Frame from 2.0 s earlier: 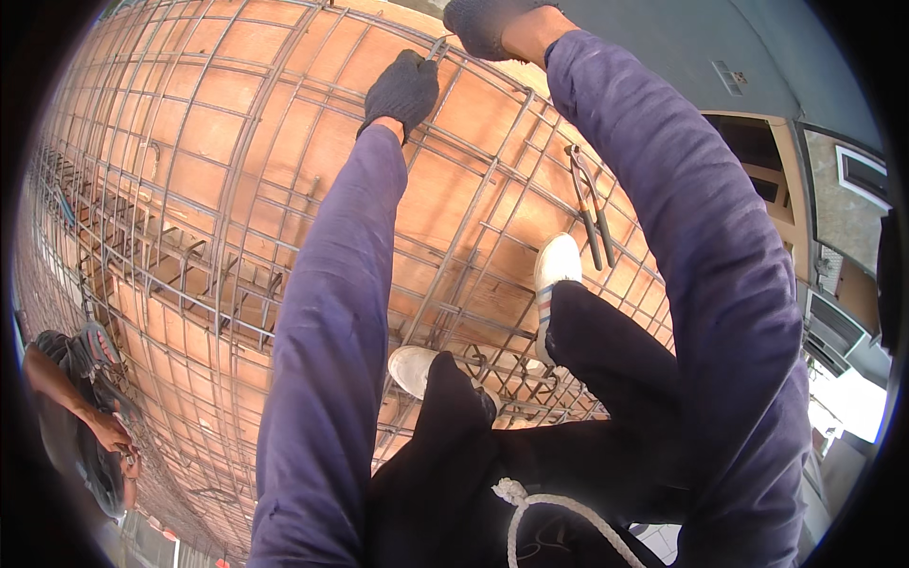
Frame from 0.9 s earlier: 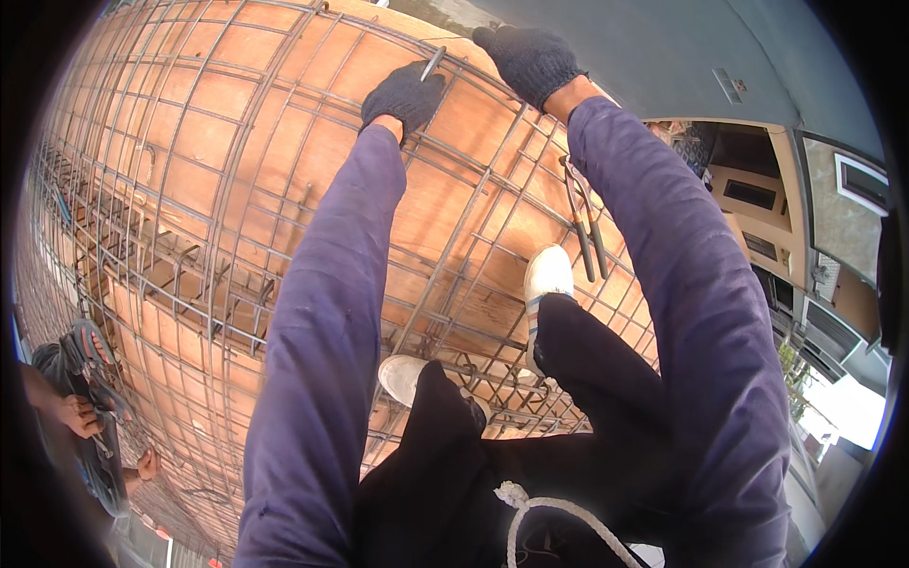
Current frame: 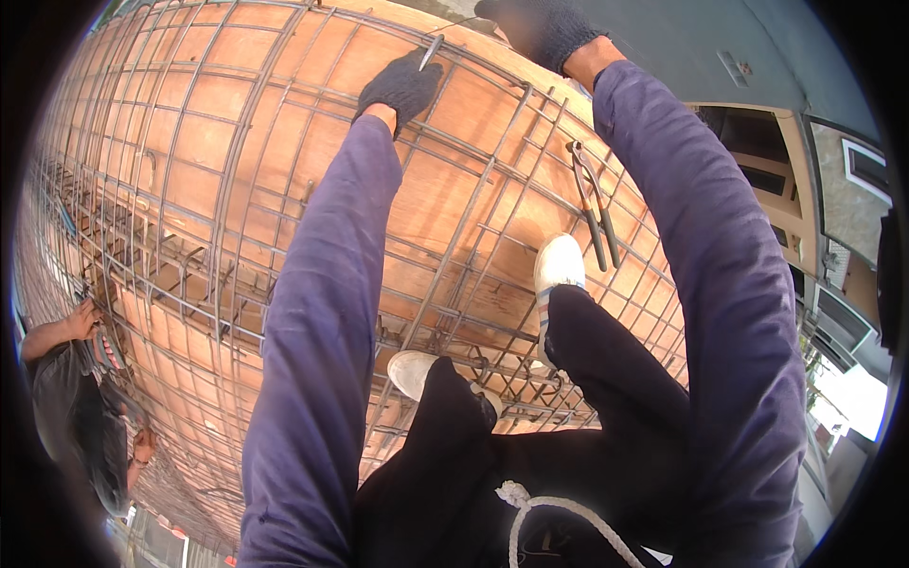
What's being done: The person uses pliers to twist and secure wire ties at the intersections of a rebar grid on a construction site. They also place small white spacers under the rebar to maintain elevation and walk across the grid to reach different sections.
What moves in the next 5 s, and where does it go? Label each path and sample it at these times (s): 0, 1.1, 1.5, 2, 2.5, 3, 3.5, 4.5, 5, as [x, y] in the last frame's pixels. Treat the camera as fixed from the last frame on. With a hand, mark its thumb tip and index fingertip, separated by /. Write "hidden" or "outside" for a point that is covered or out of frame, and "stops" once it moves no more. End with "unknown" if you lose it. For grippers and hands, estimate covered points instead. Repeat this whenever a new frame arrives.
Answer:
thin tie wire: [452, 26] [437, 29] [446, 20] [437, 32] [447, 33] [450, 32] [450, 34] [458, 41] [450, 47]
left hand: [436, 65]/[420, 59] [434, 55]/[433, 51] [440, 38]/[444, 36] [443, 46]/[450, 44] [447, 38]/[456, 37] [445, 37]/[457, 40] [446, 42]/[457, 43] [445, 35]/[449, 47] [437, 38]/[438, 47]
right hand: [512, 23]/[492, 17] outside/[477, 2] outside [459, 56]/[433, 50] [458, 58]/[448, 45] [467, 63]/[448, 44] [455, 33]/[460, 36] [465, 42]/[459, 45] [493, 49]/[461, 43]

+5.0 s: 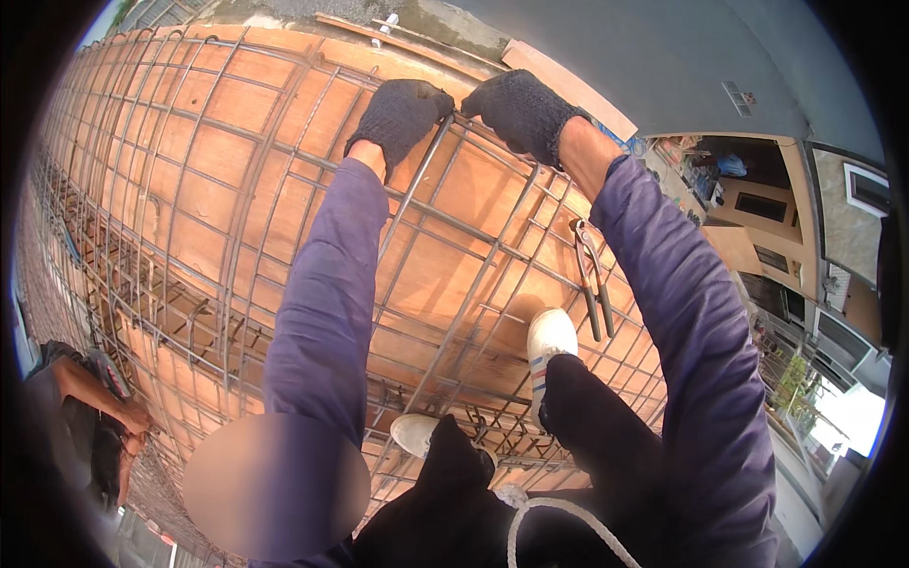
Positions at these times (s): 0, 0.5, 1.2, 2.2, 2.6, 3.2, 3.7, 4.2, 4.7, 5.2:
long-handled metal pliers: [591, 277] [591, 277] [591, 277] [591, 277] [591, 277] [622, 263] [738, 185] [568, 82] [552, 88] [539, 109]
thin tie wire: [457, 112] [463, 120] [479, 97] [545, 120] [511, 129] [505, 101] [482, 104] [487, 101] [475, 104] [472, 109]
left hand: [445, 104]/[445, 111] [464, 100]/[453, 99] [468, 137]/[448, 87] [457, 106]/[459, 115] [461, 107]/[460, 114] [442, 111]/[473, 107] [494, 101]/[504, 92] [500, 104]/[497, 93] [506, 102]/[499, 89] [490, 110]/[496, 96]
right hand: [502, 117]/[469, 107] [443, 134]/[444, 146] [531, 72]/[548, 73] [637, 154]/[642, 151] [659, 269]/[654, 283] [628, 285]/[635, 271] [745, 215]/[750, 201] [598, 85]/[572, 65] [584, 83]/[553, 62] [549, 146]/[574, 109]

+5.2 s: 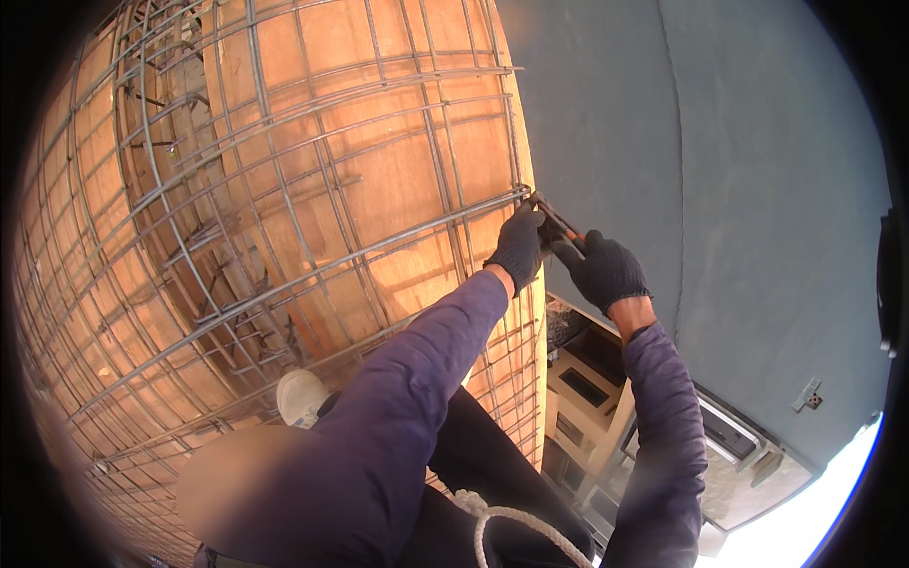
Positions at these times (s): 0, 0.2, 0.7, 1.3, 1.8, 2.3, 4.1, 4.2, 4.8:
long-handled metal pliers: [571, 234] [568, 246] [582, 229] [575, 223] [573, 209] [536, 243] [554, 257] [553, 257] [512, 243]
left hand: [540, 206]/[547, 202] [532, 205]/[546, 212] [506, 193]/[513, 202] [518, 187]/[506, 176] [487, 206]/[476, 209] [502, 199]/[490, 194] [528, 222]/[507, 213] [510, 217]/[495, 206] [485, 188]/[458, 188]
right hand: [563, 257]/[587, 249] [553, 278]/[578, 264] [580, 248]/[601, 255] [583, 245]/[595, 236] [593, 227]/[600, 220] [556, 238]/[532, 249] [553, 288]/[558, 295] [553, 286]/[558, 294] [510, 269]/[505, 268]

